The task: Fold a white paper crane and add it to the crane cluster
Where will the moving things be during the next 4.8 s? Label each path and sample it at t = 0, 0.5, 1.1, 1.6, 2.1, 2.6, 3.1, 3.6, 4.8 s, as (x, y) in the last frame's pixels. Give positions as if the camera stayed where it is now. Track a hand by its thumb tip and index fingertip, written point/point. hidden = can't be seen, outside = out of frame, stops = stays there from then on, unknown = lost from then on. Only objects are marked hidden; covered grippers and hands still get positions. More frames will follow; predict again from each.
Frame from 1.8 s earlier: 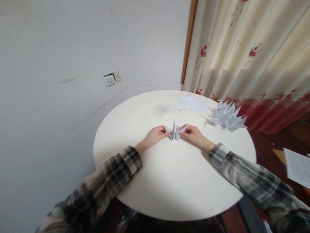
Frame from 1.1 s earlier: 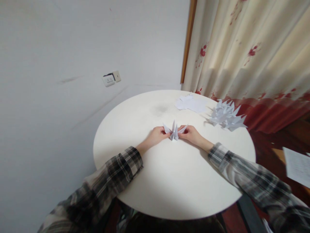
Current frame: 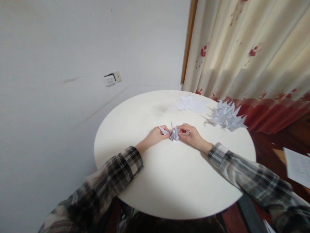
left hand: (171, 135)/(169, 135) (171, 135)/(168, 136) (171, 135)/(169, 136) (171, 135)/(169, 136) (171, 132)/(169, 132) (170, 133)/(175, 128) (171, 135)/(174, 133) stops
right hand: (178, 134)/(175, 131) (177, 135)/(173, 133) (177, 135)/(173, 133) (177, 135)/(173, 134) (179, 134)/(179, 133) (178, 142)/(179, 140) (178, 141)/(179, 140) (180, 134)/(180, 136) (176, 133)/(174, 133)

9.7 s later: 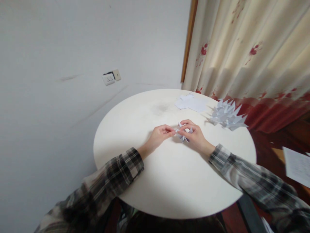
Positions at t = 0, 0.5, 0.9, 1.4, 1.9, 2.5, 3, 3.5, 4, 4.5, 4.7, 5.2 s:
white paper crane: (183, 134) (182, 134) (182, 134) (182, 134) (182, 135) (183, 135) (183, 136) (181, 136) (180, 136) (178, 132) (176, 132) (175, 133)

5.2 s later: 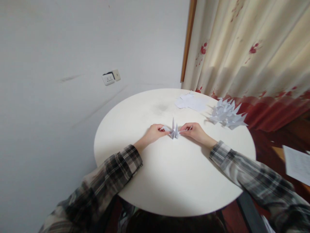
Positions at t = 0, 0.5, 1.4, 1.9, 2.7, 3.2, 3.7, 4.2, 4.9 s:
white paper crane: (174, 131) (174, 131) (173, 130) (174, 130) (174, 129) (174, 128) (174, 127) (170, 124) (172, 126)
left hand: (170, 132)/(168, 134) (170, 133)/(167, 135) (168, 131)/(166, 133) (171, 130)/(169, 130) (172, 130)/(173, 130) (174, 127)/(172, 129) (177, 133)/(172, 128) (169, 128)/(165, 120) (171, 131)/(168, 124)
right hand: (180, 133)/(180, 132) (180, 133)/(179, 132) (187, 120)/(183, 126) (187, 123)/(184, 119) (180, 130)/(178, 130) (182, 131)/(178, 131) (181, 132)/(178, 131) (180, 126)/(177, 130) (174, 133)/(173, 134)

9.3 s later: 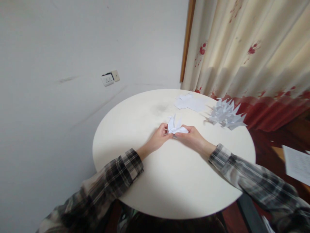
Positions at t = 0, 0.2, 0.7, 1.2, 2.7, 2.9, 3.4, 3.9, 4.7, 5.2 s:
white paper crane: (175, 127) (175, 128) (175, 128) (175, 129) (172, 128) (172, 128) (171, 127) (171, 128) (176, 130) (179, 136)
left hand: (173, 135)/(170, 130) (174, 134)/(171, 131) (174, 134)/(173, 131) (174, 133)/(175, 131) (173, 133)/(168, 129) (173, 134)/(169, 130) (172, 132)/(170, 129) (171, 130)/(171, 129) (174, 133)/(172, 132) (177, 139)/(175, 135)
right hand: (176, 134)/(175, 133) (176, 134)/(176, 134) (178, 134)/(175, 134) (181, 134)/(178, 137) (180, 131)/(180, 135) (180, 132)/(180, 134) (182, 134)/(180, 135) (184, 135)/(180, 136) (192, 125)/(188, 121) (187, 129)/(183, 127)

